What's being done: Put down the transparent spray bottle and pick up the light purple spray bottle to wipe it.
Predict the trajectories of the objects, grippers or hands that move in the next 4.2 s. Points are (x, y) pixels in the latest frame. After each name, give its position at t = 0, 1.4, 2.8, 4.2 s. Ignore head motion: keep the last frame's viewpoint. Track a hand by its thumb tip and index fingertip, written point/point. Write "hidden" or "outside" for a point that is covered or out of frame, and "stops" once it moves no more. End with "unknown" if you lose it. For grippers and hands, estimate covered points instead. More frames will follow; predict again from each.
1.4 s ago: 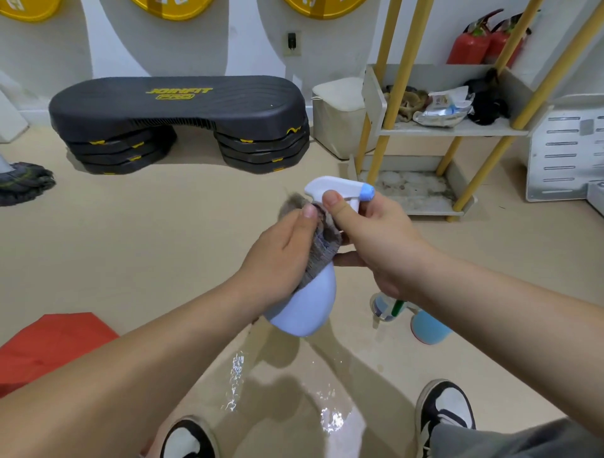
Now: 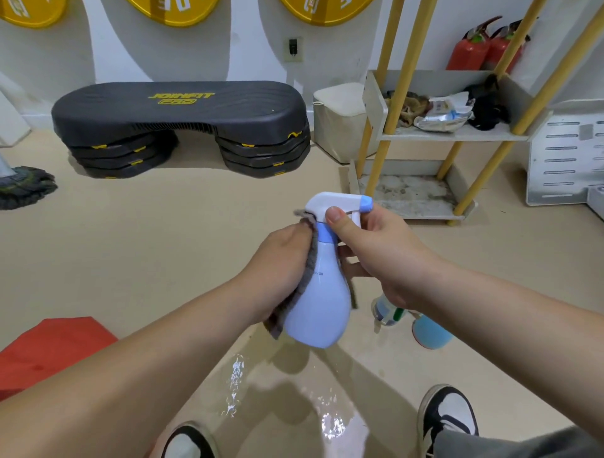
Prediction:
light purple spray bottle: (321, 283) (341, 283) (339, 284) (339, 242)
striped gray cloth: (298, 281) (322, 236) (307, 242) (302, 249)
left hand: (311, 220)/(328, 247) (322, 235)/(342, 245) (296, 191)/(321, 211) (319, 217)/(321, 229)
right hand: (330, 210)/(322, 211) (325, 220)/(333, 247) (337, 221)/(328, 245) (360, 195)/(350, 192)

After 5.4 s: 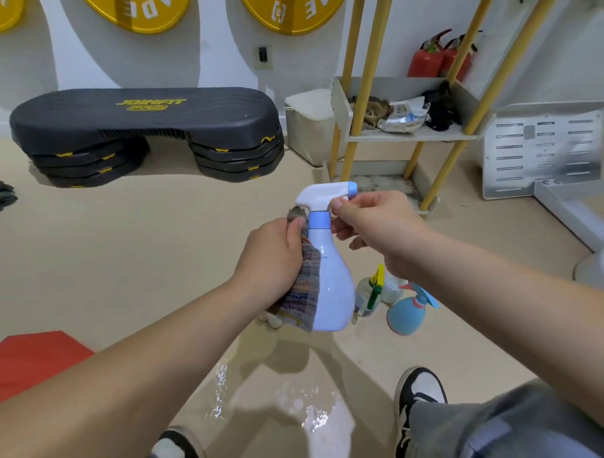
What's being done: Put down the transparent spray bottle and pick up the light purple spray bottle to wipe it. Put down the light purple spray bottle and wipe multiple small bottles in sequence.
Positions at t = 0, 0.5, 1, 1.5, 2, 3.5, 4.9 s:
light purple spray bottle: (326, 267) (380, 273) (397, 333) (408, 342) (407, 348) stops
striped gray cloth: (299, 279) (337, 324) (335, 353) (339, 365) (317, 368) (250, 362) (272, 274)
small white spray bottle: (275, 314) (275, 314) (275, 314) (275, 314) (275, 314) (275, 311) (305, 257)
left hand: (296, 216)/(297, 247) (339, 254)/(330, 288) (344, 294)/(336, 320) (345, 317)/(339, 341) (344, 335)/(332, 334) (242, 344)/(244, 349) (260, 205)/(284, 220)
right hand: (336, 201)/(334, 218) (384, 253)/(389, 258) (401, 319)/(407, 325) (415, 337)/(421, 346) (339, 333)/(335, 356) (265, 309)/(277, 314) (294, 259)/(301, 250)

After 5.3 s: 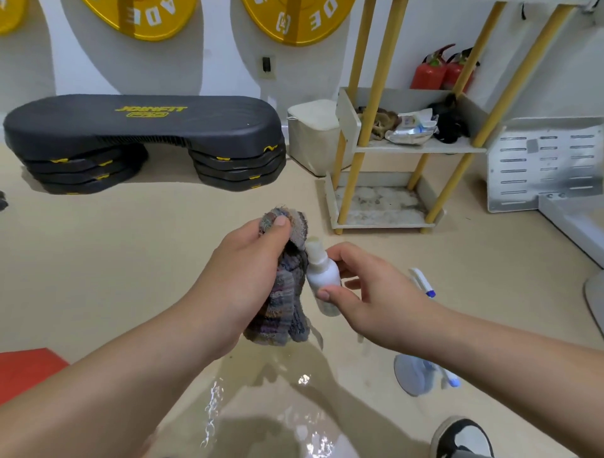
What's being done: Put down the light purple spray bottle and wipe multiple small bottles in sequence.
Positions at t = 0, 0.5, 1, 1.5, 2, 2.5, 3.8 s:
striped gray cloth: (283, 286) (305, 296) (336, 240) (321, 305) (282, 290) (345, 229) (290, 254)
small white spray bottle: (324, 279) (331, 281) (345, 280) (353, 273) (336, 269) (337, 285) (351, 269)
left hand: (282, 214)/(301, 236) (320, 221)/(324, 248) (353, 242)/(346, 239) (342, 222)/(339, 245) (289, 208)/(300, 233) (340, 232)/(353, 230) (269, 191)/(294, 213)
right hand: (321, 287)/(321, 272) (324, 283)/(325, 277) (340, 276)/(335, 270) (345, 282)/(335, 270) (349, 276)/(325, 251) (329, 278)/(323, 273) (353, 252)/(339, 254)

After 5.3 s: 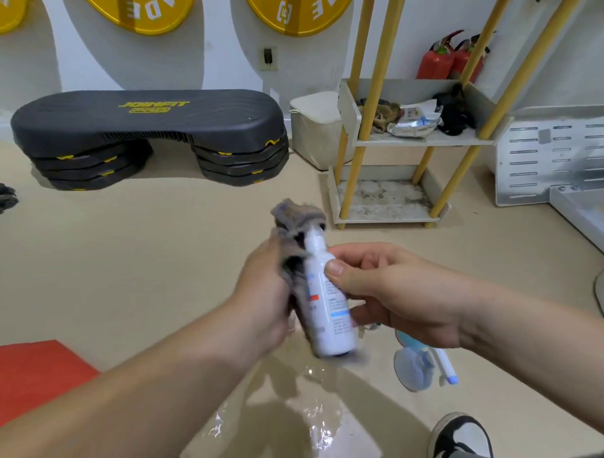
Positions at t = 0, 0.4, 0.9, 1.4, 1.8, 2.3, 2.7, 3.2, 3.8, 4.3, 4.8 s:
striped gray cloth: (293, 250) (305, 257) (336, 293) (324, 306) (333, 304) (313, 330) (334, 255) (320, 316) (327, 252) (312, 320) (313, 321)
small white spray bottle: (327, 297) (329, 271) (347, 247) (339, 254) (350, 262) (330, 271) (336, 266) (344, 260) (340, 261) (337, 261) (341, 269)
left hand: (314, 237)/(315, 245) (298, 215)/(330, 228) (327, 247)/(353, 247) (324, 250)/(350, 269) (328, 245)/(356, 259) (323, 278)/(339, 293) (340, 244)/(348, 257) (314, 252)/(334, 280) (335, 250)/(332, 271) (310, 259)/(330, 283) (311, 251)/(311, 290)
right hand: (320, 271)/(308, 281) (333, 255)/(318, 264) (333, 265)/(337, 262) (355, 214)/(346, 233) (353, 219)/(351, 236) (347, 222)/(347, 232) (339, 233)/(342, 240) (362, 231)/(351, 230) (341, 241)/(328, 246) (364, 221)/(362, 235) (360, 220)/(364, 229)

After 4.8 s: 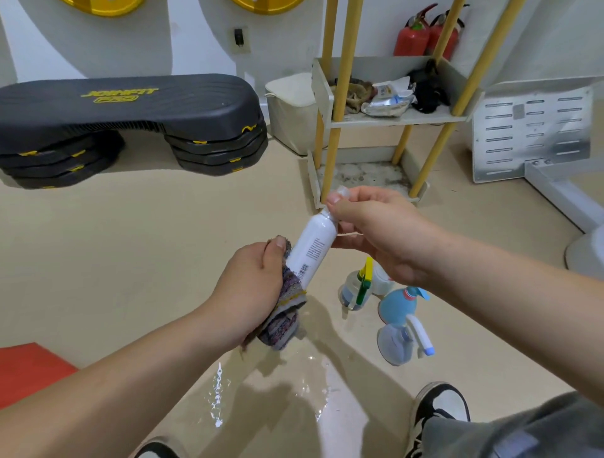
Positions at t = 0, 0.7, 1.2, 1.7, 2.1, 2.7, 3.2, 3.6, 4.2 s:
striped gray cloth: (284, 304) (290, 294) (306, 277) (302, 296) (306, 257) (301, 289) (302, 331) (300, 351) (315, 364)
small white spray bottle: (310, 250) (314, 239) (314, 244) (278, 285) (287, 282) (300, 279) (317, 272) (362, 301) (368, 331)
left hand: (279, 234)/(282, 273) (286, 228)/(309, 256) (290, 222)/(308, 245) (284, 229)/(310, 256) (325, 249)/(325, 246) (301, 227)/(315, 255) (307, 254)/(323, 281) (309, 283)/(312, 313) (319, 322)/(314, 342)
right hand: (326, 201)/(330, 209) (316, 195)/(322, 222) (308, 211)/(324, 226) (306, 231)/(306, 235) (313, 218)/(321, 226) (302, 219)/(322, 235) (333, 226)/(346, 242) (372, 282)/(386, 285) (376, 324)/(376, 323)

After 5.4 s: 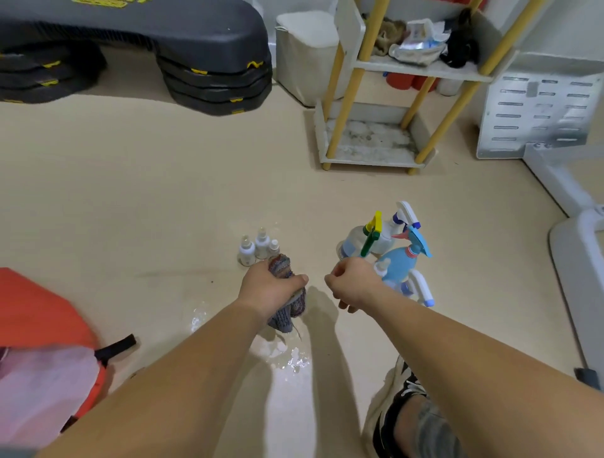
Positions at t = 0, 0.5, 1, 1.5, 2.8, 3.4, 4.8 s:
striped gray cloth: (286, 300) (248, 289) (240, 283) (253, 263) (320, 193) (309, 199) (335, 179)
small clear spray bottle: (274, 249) (271, 248) (272, 254) (284, 243) (338, 115) (339, 132) (344, 153)
left hand: (309, 276)/(292, 277) (251, 260)/(246, 277) (236, 268)/(232, 277) (257, 247)/(262, 253) (324, 84)/(334, 143) (303, 104)/(332, 139) (331, 110)/(364, 139)
right hand: (332, 276)/(334, 283) (269, 250)/(278, 246) (275, 246)/(279, 249) (290, 235)/(293, 238) (338, 116)/(325, 109) (335, 140)/(314, 127) (346, 169)/(330, 168)

